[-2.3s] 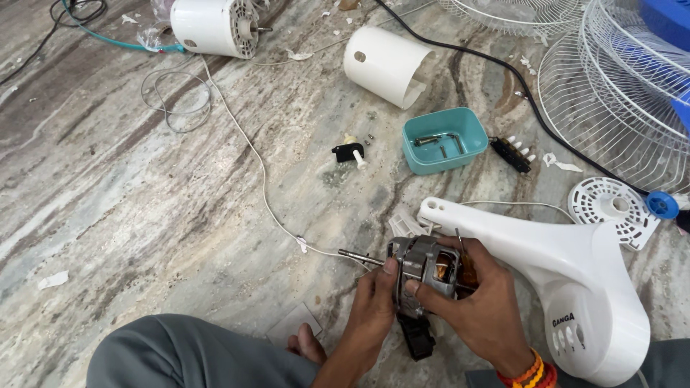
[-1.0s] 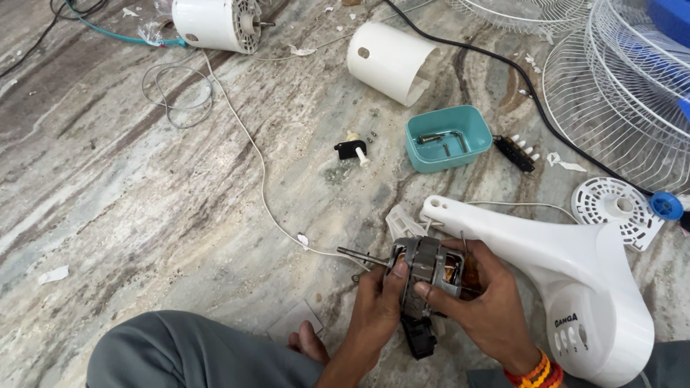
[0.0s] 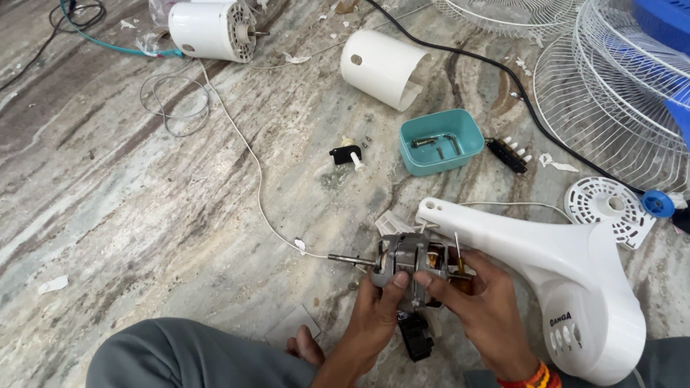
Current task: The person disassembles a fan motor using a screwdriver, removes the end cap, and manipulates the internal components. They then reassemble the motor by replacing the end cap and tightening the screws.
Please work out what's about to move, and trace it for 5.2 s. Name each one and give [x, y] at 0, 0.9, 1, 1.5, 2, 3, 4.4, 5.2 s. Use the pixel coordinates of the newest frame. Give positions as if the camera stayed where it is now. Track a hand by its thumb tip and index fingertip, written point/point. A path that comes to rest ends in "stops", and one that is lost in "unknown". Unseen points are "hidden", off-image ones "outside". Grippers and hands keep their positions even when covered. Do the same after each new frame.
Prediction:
grey metal fan motor: [413, 268] [414, 269] [412, 267] [412, 269] [412, 268] [411, 278] [400, 284] [393, 276]
left hand: [400, 274]/[397, 271] [402, 269]/[398, 267] [399, 266]/[402, 264] [397, 267]/[389, 267] [396, 264]/[397, 274] [373, 261]/[406, 264] [353, 257]/[413, 267] [364, 259]/[403, 261]
right hand: [425, 276]/[428, 256] [420, 290]/[432, 240] [421, 290]/[437, 238] [444, 303]/[445, 244] [413, 295]/[431, 234] [397, 305]/[419, 246] [385, 314]/[409, 245] [374, 306]/[396, 244]

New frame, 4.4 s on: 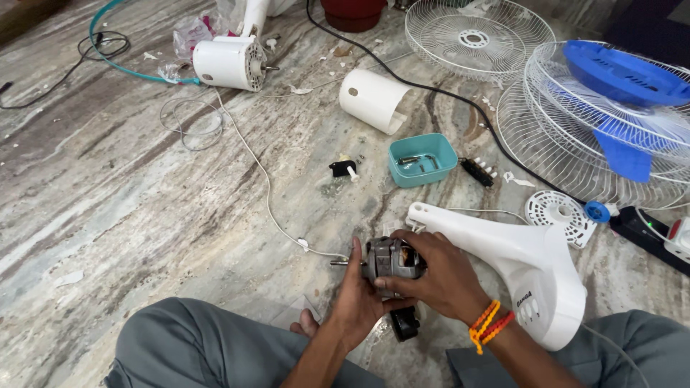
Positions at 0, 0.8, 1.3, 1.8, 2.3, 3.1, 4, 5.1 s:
grey metal fan motor: [392, 264] [386, 259] [382, 259] [375, 261] [380, 262] [369, 250] [367, 247] [362, 251]
left hand: [353, 241]/[402, 253] [361, 245]/[393, 250] [358, 254]/[378, 267] [392, 272]/[361, 257] [378, 261]/[361, 247] [351, 251]/[355, 239] [339, 244]/[355, 237] [323, 244]/[353, 235]
right hand: [381, 286]/[398, 234] [371, 280]/[388, 233] [369, 286]/[387, 233] [379, 296]/[390, 232] [430, 252]/[419, 239] [410, 241]/[402, 263] [388, 247]/[376, 245] [374, 256]/[376, 247]

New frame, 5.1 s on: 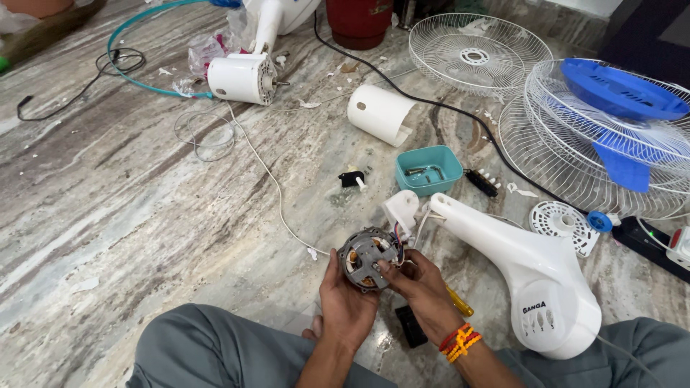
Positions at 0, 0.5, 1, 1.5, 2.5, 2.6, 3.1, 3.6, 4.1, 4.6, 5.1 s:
grey metal fan motor: [370, 260] [372, 253] [367, 255] [368, 276] [376, 264] [376, 266] [372, 253] [373, 251] [370, 251] stops
small metal screw: hidden hidden hidden hidden hidden hidden hidden [415, 237] [383, 237] hidden hidden
left hand: [332, 253]/[361, 244] [360, 258]/[362, 246] [357, 258]/[357, 251] [360, 282]/[351, 274] [369, 266]/[357, 259] [369, 267]/[357, 266] [363, 255]/[358, 251] [365, 252]/[365, 248] [367, 254]/[363, 247] [371, 256]/[366, 249] [373, 258]/[366, 248]
right hand: [382, 265]/[383, 256] [384, 258]/[383, 257] [430, 228]/[426, 248] [443, 172]/[442, 170] [434, 174]/[438, 167] [435, 171]/[440, 164] [448, 189]/[447, 187] [427, 243]/[421, 239] [395, 244]/[389, 237] [368, 248]/[365, 243] [367, 248]/[364, 244]

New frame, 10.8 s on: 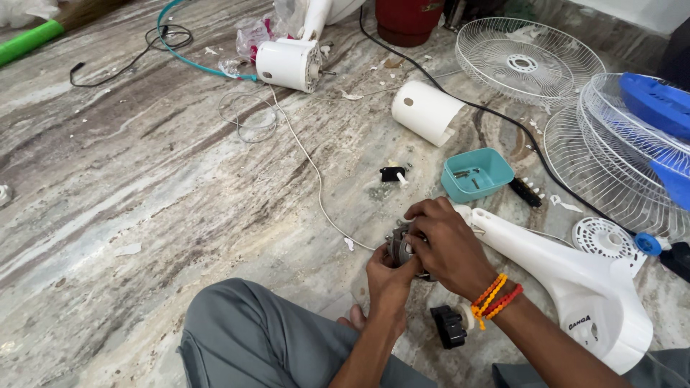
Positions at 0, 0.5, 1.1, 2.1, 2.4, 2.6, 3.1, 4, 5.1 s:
yellow-handled screwdriver: hidden hidden hidden hidden hidden hidden hidden [481, 292] [464, 254]
left hand: [419, 256]/[410, 243] [419, 253]/[410, 241] [422, 252]/[413, 246] [423, 254]/[413, 244] [422, 256]/[412, 243] [423, 255]/[412, 242] [424, 255]/[411, 242] [430, 251]/[410, 241] [426, 248]/[397, 236]
right hand: [409, 240]/[412, 237] [411, 239]/[413, 235] [412, 241]/[413, 232] [410, 241]/[419, 231] [412, 241]/[413, 232] [413, 240]/[420, 237] [414, 239]/[420, 236] [454, 225]/[455, 213] [466, 266]/[464, 252]

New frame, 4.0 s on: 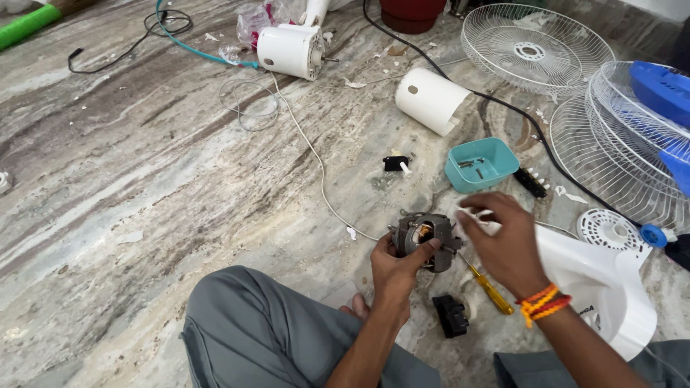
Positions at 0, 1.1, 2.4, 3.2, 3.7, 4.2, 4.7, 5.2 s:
yellow-handled screwdriver: [485, 283] [469, 245] [460, 242] [463, 239] [459, 234] [451, 232] [454, 232] [450, 236]
left hand: [434, 242]/[414, 232] [430, 239]/[401, 227] stops
right hand: [459, 216]/[461, 204] [471, 258]/[468, 244] [458, 251]/[458, 238] [450, 242]/[467, 251] [453, 242]/[459, 238] [457, 237]/[480, 237] [451, 239]/[474, 236] [458, 249]/[473, 250]

